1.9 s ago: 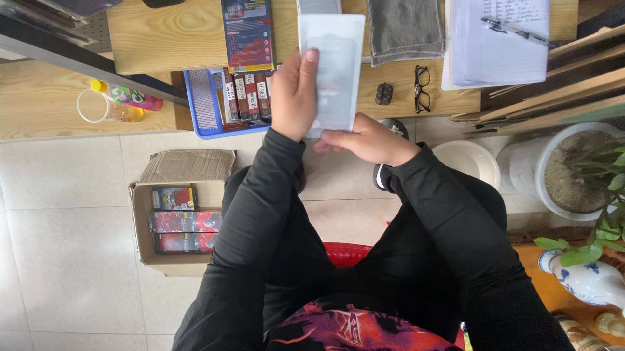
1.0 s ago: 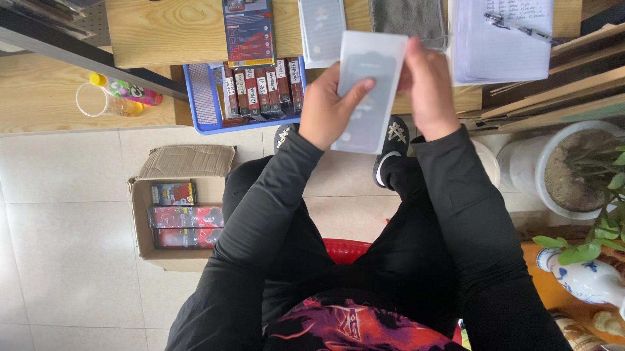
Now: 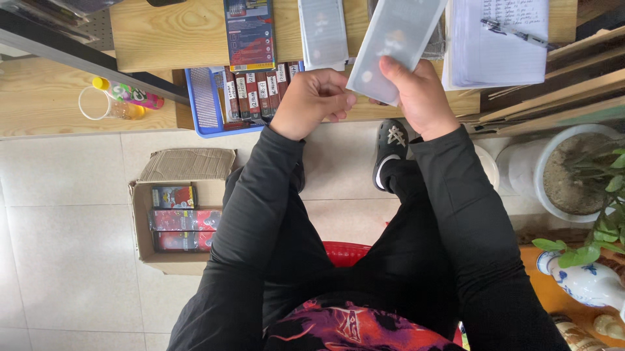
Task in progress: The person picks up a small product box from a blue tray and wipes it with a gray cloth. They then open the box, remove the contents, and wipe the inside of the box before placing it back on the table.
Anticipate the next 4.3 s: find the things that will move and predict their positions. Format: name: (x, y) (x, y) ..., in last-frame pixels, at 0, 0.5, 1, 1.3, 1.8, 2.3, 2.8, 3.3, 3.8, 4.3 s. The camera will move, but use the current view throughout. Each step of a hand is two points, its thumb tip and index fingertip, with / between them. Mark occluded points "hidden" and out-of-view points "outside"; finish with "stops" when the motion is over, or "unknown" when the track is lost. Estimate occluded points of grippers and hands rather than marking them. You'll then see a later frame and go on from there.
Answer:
screen protector in white sleeve: (395, 44) (273, 32) (242, 26) (247, 24) (250, 23) (248, 19) (248, 20) (245, 27) stops
white translucent sleeve: (323, 27) (323, 27) (323, 27) (323, 27) (323, 27) (323, 27) (323, 27) (318, 28) (342, 56) (258, 95)
black printed screen protector: hidden hidden hidden hidden hidden hidden hidden hidden (350, 50) (322, 87)
left hand: (357, 100)/(355, 96) (265, 46)/(270, 46) (238, 55)/(235, 37) (261, 51)/(245, 44) (268, 51)/(247, 38) (269, 49)/(245, 40) (278, 57)/(240, 27) (327, 59)/(320, 82) (352, 98)/(346, 104) (277, 58)/(351, 55)
right hand: (381, 66)/(373, 64) (352, 90)/(348, 104) (347, 99)/(343, 108) (342, 104)/(343, 114) (342, 108)/(341, 118) (340, 109)/(339, 119) (343, 106)/(342, 116) (370, 84)/(366, 90) (357, 86)/(361, 92) (334, 135)/(330, 142)

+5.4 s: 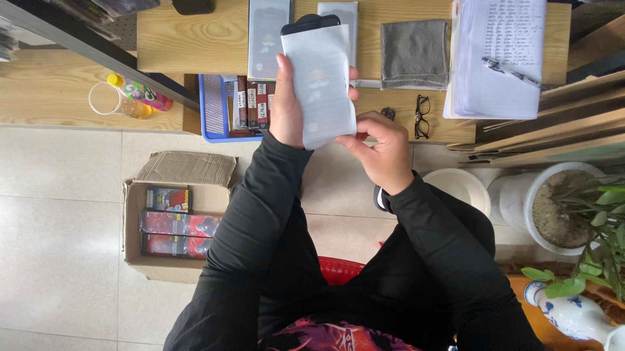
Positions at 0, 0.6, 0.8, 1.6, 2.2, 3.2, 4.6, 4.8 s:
white translucent sleeve: (320, 86) (332, 89) (380, 138) (388, 168) (351, 186) (338, 165) (327, 157) (297, 43)
black printed screen protector: (315, 63) (322, 50) (385, 99) (416, 104) (374, 137) (351, 111) (343, 100) (325, 91)
left hand: (278, 61)/(345, 62) (297, 64)/(354, 65) (356, 99)/(398, 112) (373, 109)/(428, 132) (353, 94)/(401, 111) (325, 74)/(362, 67) (320, 66)/(360, 48) (294, 55)/(336, 35)
right hand: (335, 141)/(348, 143) (399, 92)/(383, 95) (432, 85)/(387, 61) (482, 66)/(412, 64) (419, 80)/(373, 84) (361, 143)/(350, 95) (341, 163)/(324, 115) (319, 192)/(297, 152)

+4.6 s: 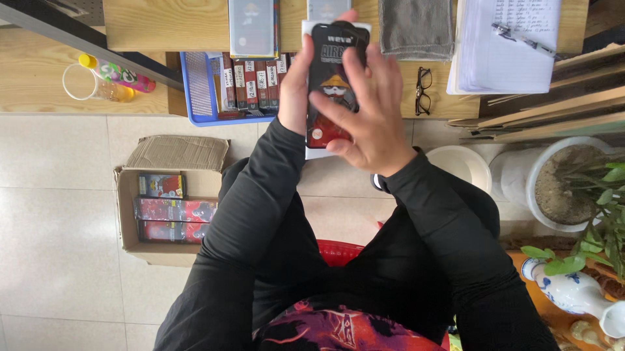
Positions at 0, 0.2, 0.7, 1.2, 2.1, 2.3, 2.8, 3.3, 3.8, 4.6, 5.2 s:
white translucent sleeve: (317, 152) (278, 18) (325, 165) (330, 170) (335, 162) (334, 157) (310, 123) (298, 120) (308, 114) (302, 106) (347, 108)
black printed screen protector: (335, 84) (314, 73) (347, 106) (354, 113) (344, 97) (339, 91) (290, 62) (297, 56) (284, 58) (308, 63) (365, 111)
left hand: (306, 45)/(353, 21) (277, 32)/(324, 6) (330, 61)/(359, 60) (350, 71)/(388, 65) (312, 55)/(359, 31) (302, 48)/(347, 23) (242, 26)/(303, 9) (245, 26)/(293, 9) (231, 29)/(265, 11) (261, 27)/(289, 6) (369, 84)/(383, 49)
right hand: (334, 154)/(314, 101) (312, 187)/(286, 143) (357, 136)/(330, 86) (365, 126)/(352, 62) (378, 106)/(379, 39) (382, 100)/(372, 41) (353, 133)/(328, 93) (322, 172)/(303, 123) (340, 146)/(331, 95) (327, 170)/(307, 125) (392, 114)/(365, 70)

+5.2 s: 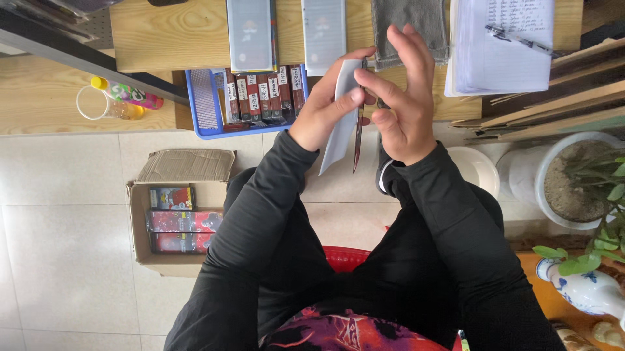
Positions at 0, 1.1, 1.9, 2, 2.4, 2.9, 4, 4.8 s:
white translucent sleeve: (341, 115) (327, 109) (325, 111) (323, 105) (348, 81) (348, 82) (338, 88) (339, 91)
black printed screen protector: (359, 117) (348, 115) (350, 110) (347, 108) (358, 81) (377, 101) (403, 97) (402, 93)
left hand: (360, 91)/(374, 56) (332, 74)/(369, 66) (329, 77)/(359, 38) (325, 78)/(355, 37) (358, 91)/(353, 43) (355, 89)/(350, 43) (339, 72)/(328, 96) (341, 73)/(341, 81)
right hand: (383, 119)/(357, 77) (361, 130)/(340, 78) (379, 110)/(374, 52) (383, 108)/(379, 48) (374, 93)/(390, 40) (415, 64)/(379, 45) (459, 60)/(395, 35) (451, 58)/(397, 33)

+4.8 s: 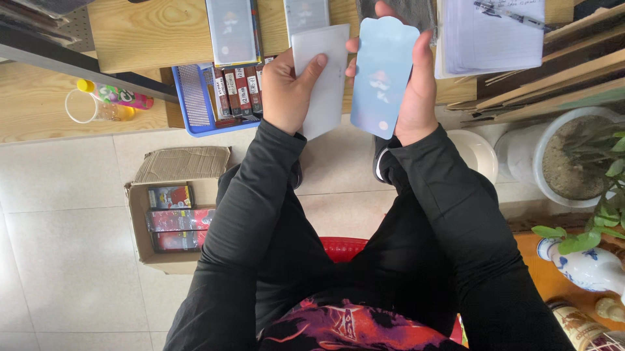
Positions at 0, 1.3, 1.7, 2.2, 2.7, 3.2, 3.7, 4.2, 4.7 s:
white translucent sleeve: (321, 80) (322, 84) (340, 69) (338, 79) (330, 94) (327, 90) (298, 81) (352, 93) (359, 79)
black printed screen protector: (383, 77) (382, 86) (418, 61) (402, 44) (334, 91) (331, 91) (303, 82) (357, 94) (371, 78)
left hand: (322, 60)/(324, 69) (326, 65)/(325, 66) (338, 79)/(327, 84) (340, 81)/(342, 77) (342, 74)/(340, 68) (335, 64)/(334, 56) (250, 26)/(279, 43) (349, 75)/(335, 90) (365, 112)/(354, 99)
right hand: (430, 37)/(375, 15) (429, 51)/(375, 20) (485, 37)/(440, 3) (460, 22)/(454, 9) (347, 76)/(347, 44) (342, 81)/(350, 44) (308, 135)/(301, 139) (374, 48)/(369, 72) (400, 14)/(399, 46)

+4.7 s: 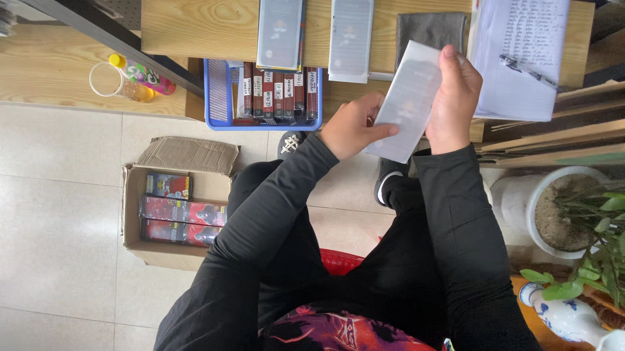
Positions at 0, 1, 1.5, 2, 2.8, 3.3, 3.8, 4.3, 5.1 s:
white translucent sleeve: (408, 101) (281, 30) (281, 24) (283, 23) (282, 31) stops
white translucent sleeve: (350, 37) (350, 37) (350, 37) (350, 37) (350, 57) (359, 85) (366, 94) (359, 89) (395, 173)
black printed screen protector: hidden hidden hidden hidden (348, 59) (359, 91) (372, 74) (358, 57) (412, 127)
left hand: (396, 134)/(388, 120) (273, 39)/(261, 14) (294, 45)/(270, 35) (304, 54)/(273, 35) (344, 92)/(341, 99) (341, 63)/(376, 67) (345, 70)/(401, 89) (326, 63)/(389, 68) (369, 116)/(397, 114)
right hand: (448, 52)/(440, 80) (414, 72)/(396, 84) (400, 81)/(387, 91) (384, 95)/(380, 106) (378, 113)/(379, 112) (364, 128)/(359, 159) (360, 137)/(359, 128) (357, 135)/(355, 143) (467, 116)/(415, 77)

